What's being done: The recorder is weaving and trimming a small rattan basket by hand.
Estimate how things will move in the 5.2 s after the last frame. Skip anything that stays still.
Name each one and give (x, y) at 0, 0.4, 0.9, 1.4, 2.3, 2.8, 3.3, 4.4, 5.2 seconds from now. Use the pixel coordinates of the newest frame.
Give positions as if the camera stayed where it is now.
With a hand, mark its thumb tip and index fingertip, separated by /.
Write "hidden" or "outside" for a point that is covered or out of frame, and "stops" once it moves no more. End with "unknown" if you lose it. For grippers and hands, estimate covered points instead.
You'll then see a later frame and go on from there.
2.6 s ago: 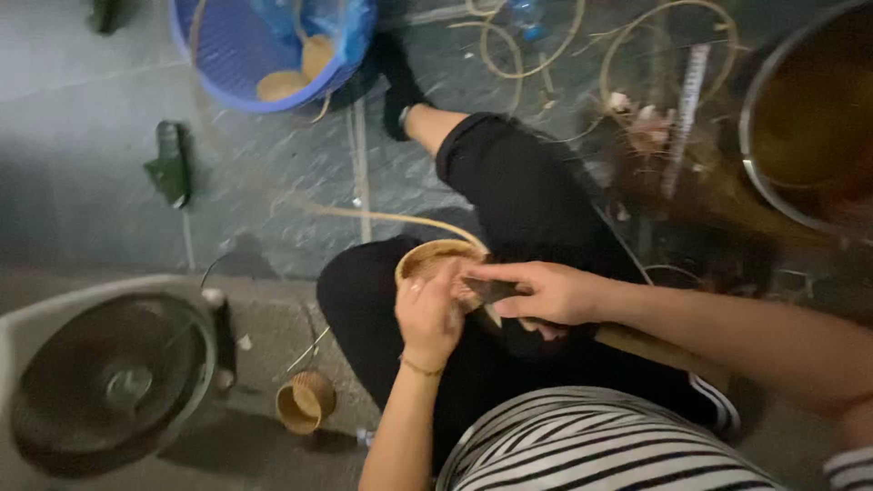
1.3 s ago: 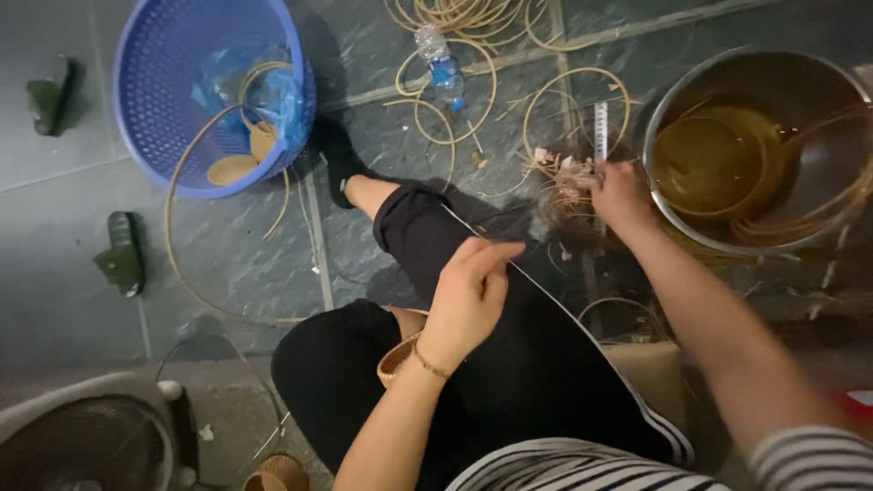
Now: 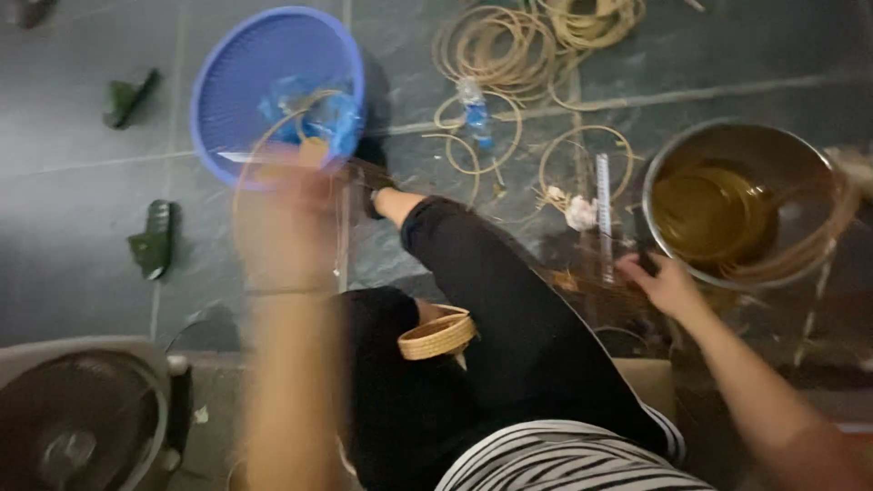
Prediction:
knife with wooden handle: hidden (539, 282) (554, 236) (541, 234) (524, 270) (620, 175) (585, 212) (653, 271) (653, 275)
thin rattan weaving strip: hidden hidden (399, 269) (405, 285) (440, 298) (444, 392) hidden (606, 245) (612, 243)
left hand: (341, 181)/(346, 195) (255, 226)/(295, 237) (218, 391)/(224, 393) outside (358, 355)/(376, 364) unknown
right hand: (621, 265)/(628, 264) (522, 275)/(501, 279) (559, 171)/(548, 165) (523, 187)/(514, 180) (504, 217)/(498, 217) (601, 130)/(600, 139) (582, 227)/(594, 210) (634, 259)/(633, 251) (635, 266)/(634, 257)

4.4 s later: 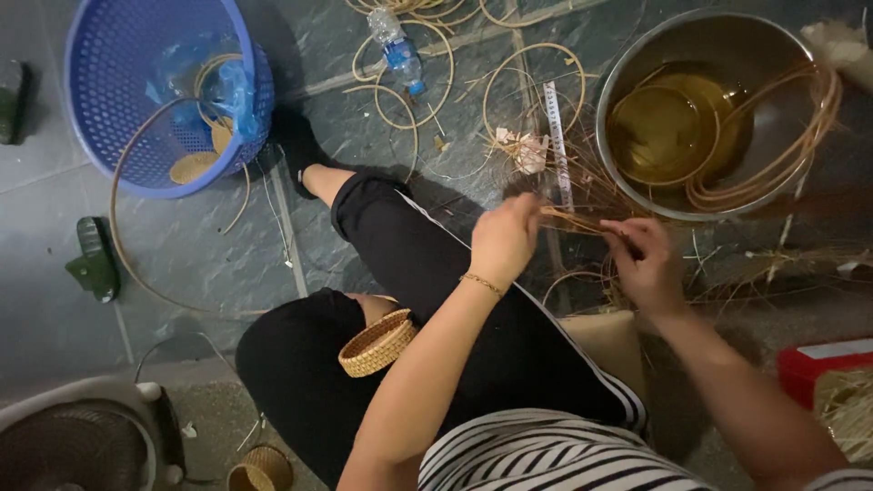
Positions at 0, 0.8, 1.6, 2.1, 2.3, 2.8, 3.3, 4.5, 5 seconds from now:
knife with wooden handle: (630, 245) (631, 251) (378, 352) (421, 280) (436, 278) (404, 365) (410, 358) hidden hidden
thin rattan weaving strip: (573, 220) (578, 220) (327, 345) (229, 416) (284, 383) (324, 409) outside outside (297, 349)
left hand: (533, 210)/(533, 202) (538, 220)/(538, 215) (329, 363)/(333, 365) outside unknown
right hand: (607, 234)/(605, 222) (609, 241)/(607, 229) (323, 332)/(310, 315) (391, 214)/(381, 200) (402, 222)/(396, 208) (358, 349)/(357, 343) (363, 348)/(368, 329) (658, 355)/(659, 346) (447, 359)/(423, 362)

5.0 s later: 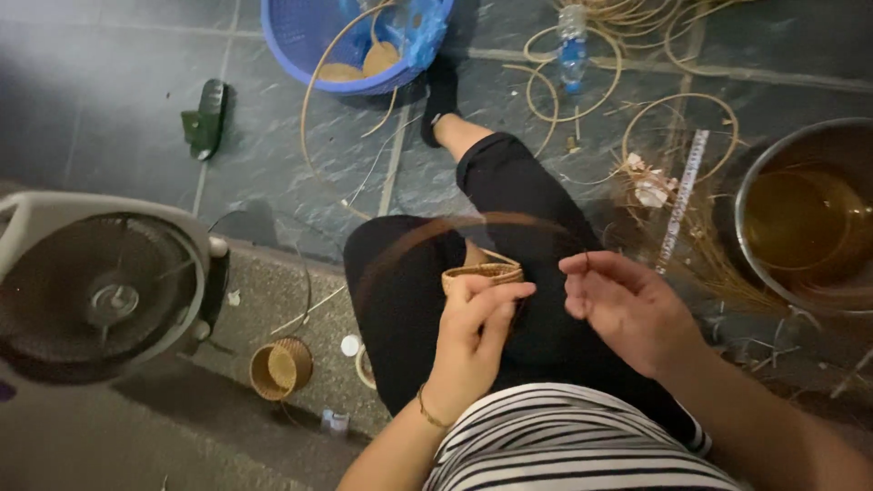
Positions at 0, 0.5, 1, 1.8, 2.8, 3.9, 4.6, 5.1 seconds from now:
small unfinished rattan basket: (482, 278) (482, 278) (482, 278) (495, 252) (565, 222) (567, 225) (557, 231) (556, 228)
thin rattan weaving strip: (464, 221) (419, 279) (422, 313) (437, 233) (477, 212) (550, 235) (489, 329) (504, 341)
left hand: (509, 306)/(521, 288) (522, 309)/(529, 297) (516, 298)/(528, 286) (486, 259)/(483, 261) (548, 258)/(566, 252) (535, 270)/(545, 263) (544, 260)/(545, 257) (540, 270)/(547, 268)
right hand: (591, 279)/(563, 277) (553, 299)/(556, 294) (533, 266)/(528, 265) (588, 194)/(588, 183) (581, 261)/(588, 243) (653, 176)/(642, 173) (576, 265)/(571, 262) (592, 222)/(584, 232)

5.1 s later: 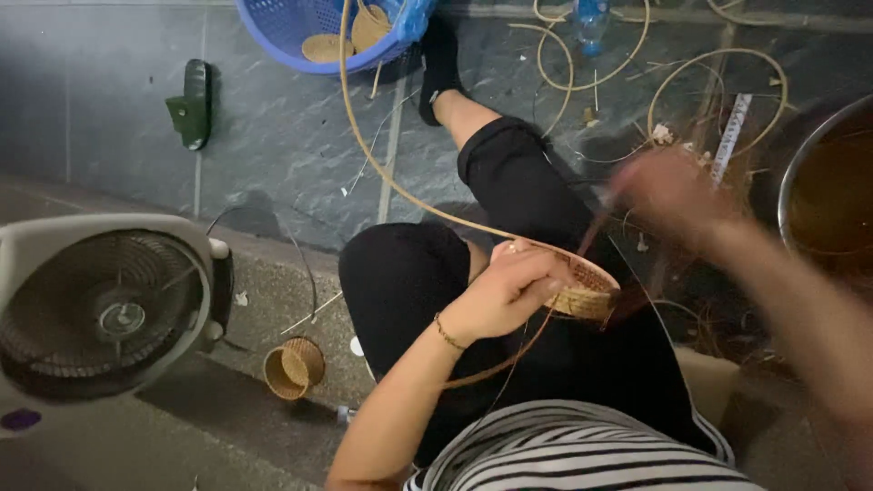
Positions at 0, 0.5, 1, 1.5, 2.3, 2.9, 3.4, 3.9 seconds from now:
thin rattan weaving strip: (518, 355) (499, 357) (518, 357) (586, 351) (545, 355) (559, 341) (505, 355) (615, 202)
left hand: (557, 287)/(566, 286) (554, 288)/(558, 283) (548, 293)/(552, 285) (558, 274)/(561, 263) (552, 293)/(562, 287) (551, 297)/(558, 294) (560, 287)/(562, 276) (561, 284)/(560, 279)
right hand: (618, 209)/(609, 219) (594, 237)/(587, 237) (589, 264)/(575, 257) (641, 234)/(639, 225) (579, 262)/(565, 252) (594, 220)/(587, 239) (587, 245)/(579, 255) (588, 296)/(576, 286)

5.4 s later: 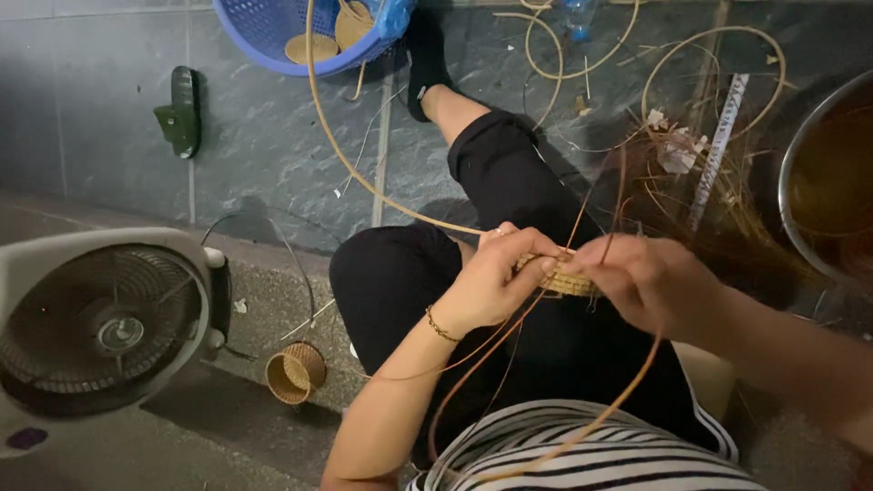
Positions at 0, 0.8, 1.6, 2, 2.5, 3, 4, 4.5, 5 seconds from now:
thin rattan weaving strip: (491, 348) (624, 240) (465, 354) (612, 210) (597, 207) (607, 215) (565, 209) (516, 188) (546, 185)
left hand: (552, 264)/(561, 257) (544, 281)/(552, 278) (535, 265)/(554, 275) (557, 283)/(550, 269) (556, 289)/(549, 275) (555, 284)/(560, 280) (558, 274)/(565, 274) (546, 297)/(551, 291) (545, 268)/(550, 260)
right hand: (587, 279)/(583, 262) (594, 194)/(581, 208) (588, 230)/(574, 227) (571, 278)/(564, 284) (572, 288)/(560, 293) (562, 315)/(564, 293) (568, 321)/(575, 313) (567, 261)/(560, 260) (642, 176)/(630, 164)

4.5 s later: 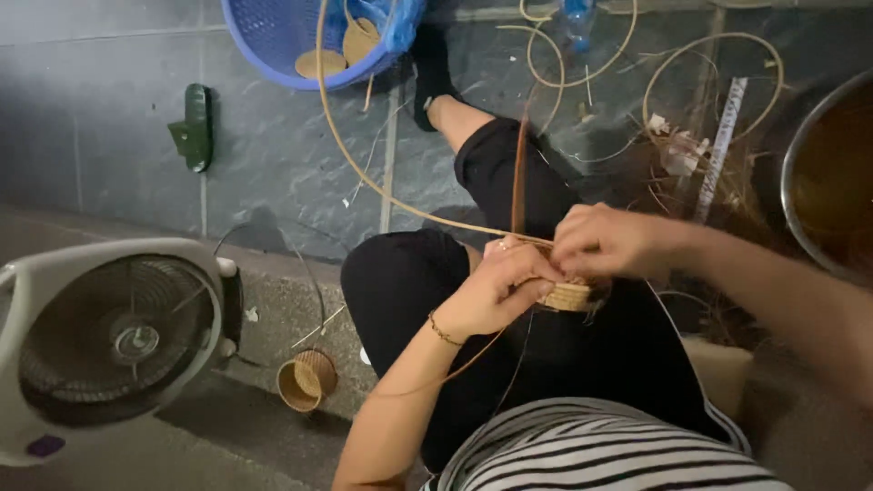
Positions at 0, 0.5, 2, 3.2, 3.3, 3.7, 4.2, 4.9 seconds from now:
small unfinished rattan basket: (562, 286) (574, 262) (567, 270) (559, 286) (548, 283) (550, 287) (557, 271) (564, 277)
thin rattan weaving strip: (518, 191) (547, 187) (617, 285) (499, 349) (523, 347) (584, 236) (531, 329) (548, 341)
left hand: (551, 295)/(555, 289) (549, 267)/(554, 260) (558, 304)/(567, 274) (546, 289)/(552, 279) (537, 290)/(543, 281) (534, 284)/(529, 279) (547, 268)/(550, 261) (541, 295)/(555, 285)
right hand: (570, 262)/(564, 261) (640, 176)/(627, 165) (608, 166)/(597, 196) (569, 281)/(563, 279) (556, 283)/(547, 280) (679, 132)/(666, 136) (587, 273)/(577, 264) (591, 187)/(580, 192)

